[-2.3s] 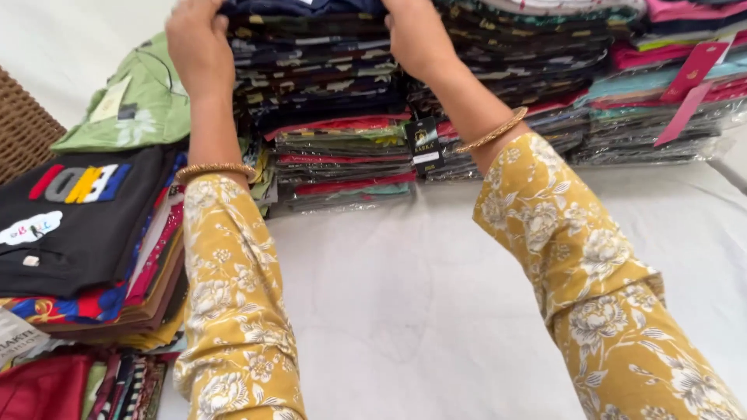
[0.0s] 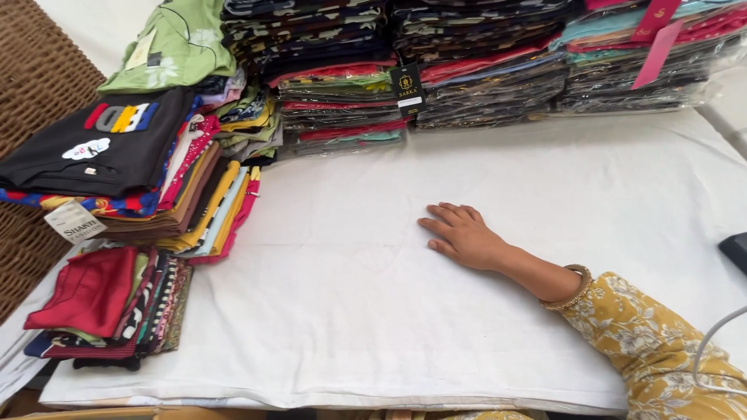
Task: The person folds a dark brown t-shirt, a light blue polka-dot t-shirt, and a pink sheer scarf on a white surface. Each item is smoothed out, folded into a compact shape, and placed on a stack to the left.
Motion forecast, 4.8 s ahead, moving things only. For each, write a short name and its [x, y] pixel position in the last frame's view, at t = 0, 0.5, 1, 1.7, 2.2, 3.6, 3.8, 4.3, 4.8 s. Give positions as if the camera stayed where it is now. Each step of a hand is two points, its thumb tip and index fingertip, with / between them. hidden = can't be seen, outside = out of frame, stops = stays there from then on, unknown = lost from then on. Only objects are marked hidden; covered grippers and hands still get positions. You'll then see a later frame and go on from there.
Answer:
dark brown t-shirt with red OMG lettering: hidden hidden [361, 225] [362, 245] [365, 258] [401, 82] [402, 178] [437, 235] [433, 246]
right hand: [429, 245]/[421, 221] [432, 246]/[423, 223] [427, 238]/[417, 212] [425, 233]/[417, 212] [434, 212]/[425, 181] [607, 56]/[600, 41] [580, 184]/[562, 164] [555, 181]/[547, 167] [477, 162]/[479, 146]

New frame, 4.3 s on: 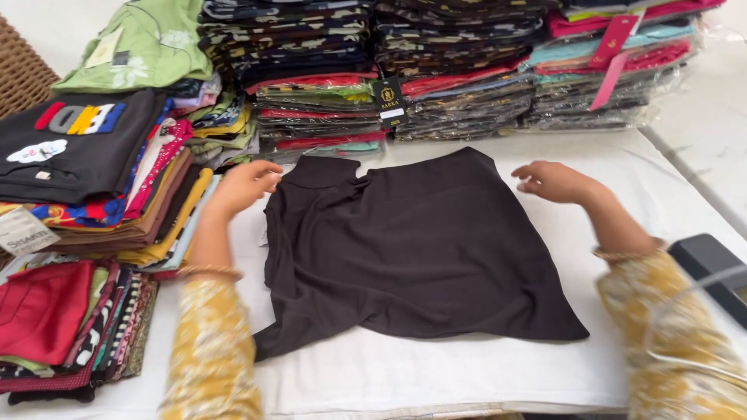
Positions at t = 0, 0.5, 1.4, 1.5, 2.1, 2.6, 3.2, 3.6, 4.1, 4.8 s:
dark brown t-shirt with red OMG lettering: [414, 251] [410, 262] [405, 251] [405, 252] [406, 240] [405, 230] [405, 230] [406, 238] [410, 238] [408, 245]
left hand: [282, 185]/[287, 178] [310, 186]/[298, 175] [284, 183]/[290, 167] [284, 183]/[297, 175] [292, 160]/[295, 152] [351, 198]/[344, 178] [263, 276]/[263, 254] [277, 342]/[271, 317] [272, 360]/[260, 323] [276, 361]/[277, 325]
right hand: [524, 200]/[516, 187] [452, 181]/[453, 166] [465, 170]/[457, 155] [471, 169]/[460, 163] [461, 150]/[459, 134] [457, 186]/[454, 166] [582, 313]/[561, 268] [573, 320]/[567, 306] [592, 334]/[583, 304] [590, 341]/[583, 314]

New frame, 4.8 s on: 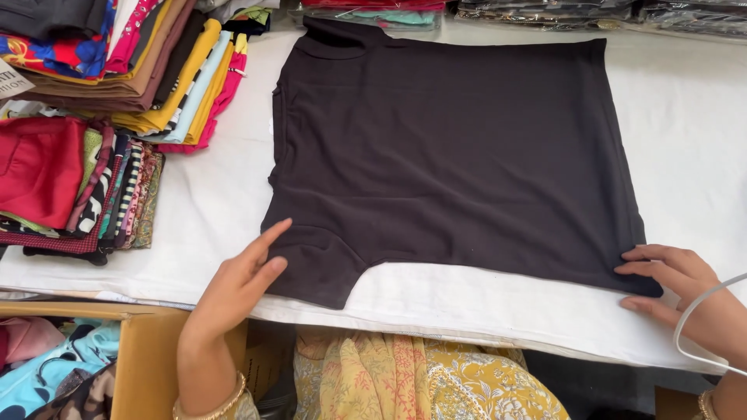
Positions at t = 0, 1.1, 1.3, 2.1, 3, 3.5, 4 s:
dark brown t-shirt with red OMG lettering: [449, 161] [451, 166] [451, 167] [449, 128] [447, 134] [449, 138] [445, 142]
left hand: [284, 265]/[288, 227] [257, 218]/[237, 202] [274, 246]/[256, 207] [275, 148]/[283, 135] [282, 111]/[273, 98] [276, 178]/[265, 169] [280, 179]/[267, 155]
right hand: [626, 303]/[628, 274] [625, 304]/[620, 283] [651, 305]/[639, 281] [640, 185]/[630, 185] [619, 191]/[630, 197] [625, 197]/[635, 196] [636, 189]/[653, 178]

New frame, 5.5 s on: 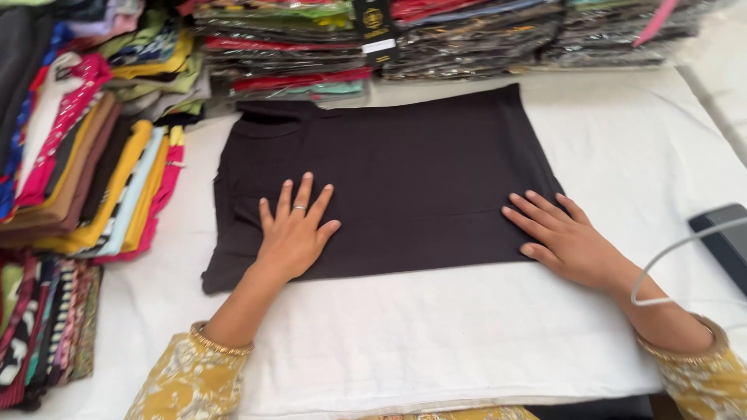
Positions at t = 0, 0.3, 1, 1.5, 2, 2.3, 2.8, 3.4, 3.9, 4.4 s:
dark brown t-shirt with red OMG lettering: [385, 189] [385, 189] [385, 189] [384, 211] [385, 205] [388, 221] [389, 217] [395, 219] [391, 221] [395, 217]
left hand: [339, 225]/[332, 188] [341, 221]/[333, 186] [352, 176]/[334, 147] [267, 123]/[252, 120] [259, 122]/[250, 118] [220, 185]/[216, 170] [223, 175]/[206, 158] [252, 183]/[252, 174] [232, 204]/[234, 188] [233, 181]/[227, 170]
right hand: [525, 244]/[511, 207] [569, 202]/[570, 171] [432, 143]/[439, 113] [493, 117]/[499, 97] [503, 109]/[503, 97] [531, 156]/[529, 142] [532, 182]/[524, 169] [534, 180]/[526, 170] stops

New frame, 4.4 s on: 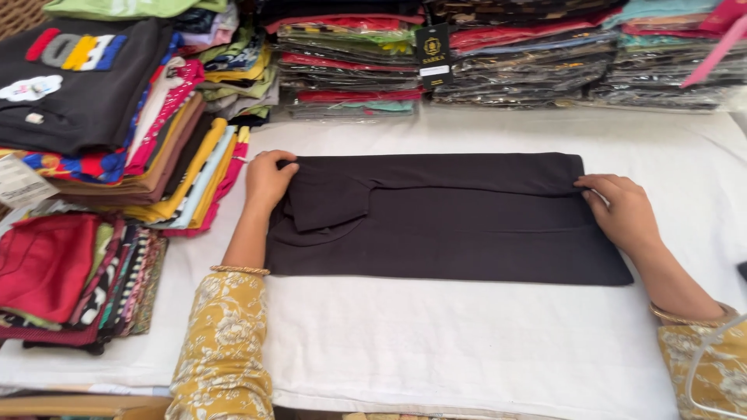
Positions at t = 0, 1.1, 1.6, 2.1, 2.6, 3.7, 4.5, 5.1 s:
dark brown t-shirt with red OMG lettering: [441, 217] [426, 218] [430, 217] [431, 216] [438, 210] [431, 214] [440, 210] [415, 219]
right hand: [586, 194]/[579, 184] [556, 172]/[553, 161] [572, 164]/[576, 152] [571, 163]/[583, 149] [524, 176]/[526, 151] [517, 174]/[520, 149] [584, 155]/[581, 141] [563, 170]/[568, 157]

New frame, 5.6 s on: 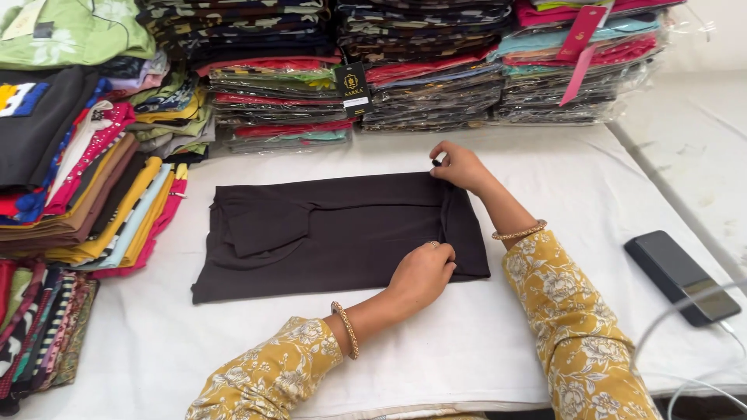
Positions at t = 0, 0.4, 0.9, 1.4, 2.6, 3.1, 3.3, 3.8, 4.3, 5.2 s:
dark brown t-shirt with red OMG lettering: [344, 236] [340, 237] [335, 229] [292, 228] [339, 183] [381, 164] [383, 210] [390, 221] stops
left hand: [454, 265]/[450, 262] [475, 280]/[479, 267] [460, 249]/[459, 238] [249, 258]/[240, 242] [214, 158]/[205, 142] [298, 183]/[303, 164] [314, 257]/[334, 242] [370, 273]/[377, 232] [349, 248]/[353, 233] [326, 239]/[333, 224]
right hand: [434, 173]/[435, 157] [464, 170]/[452, 164] [457, 172]/[440, 167] [277, 149]/[272, 144] [433, 123]/[420, 97] [466, 169]/[461, 150] [466, 241]/[457, 228] [443, 246]/[433, 217] [466, 247]/[461, 242] [461, 236]/[455, 226]

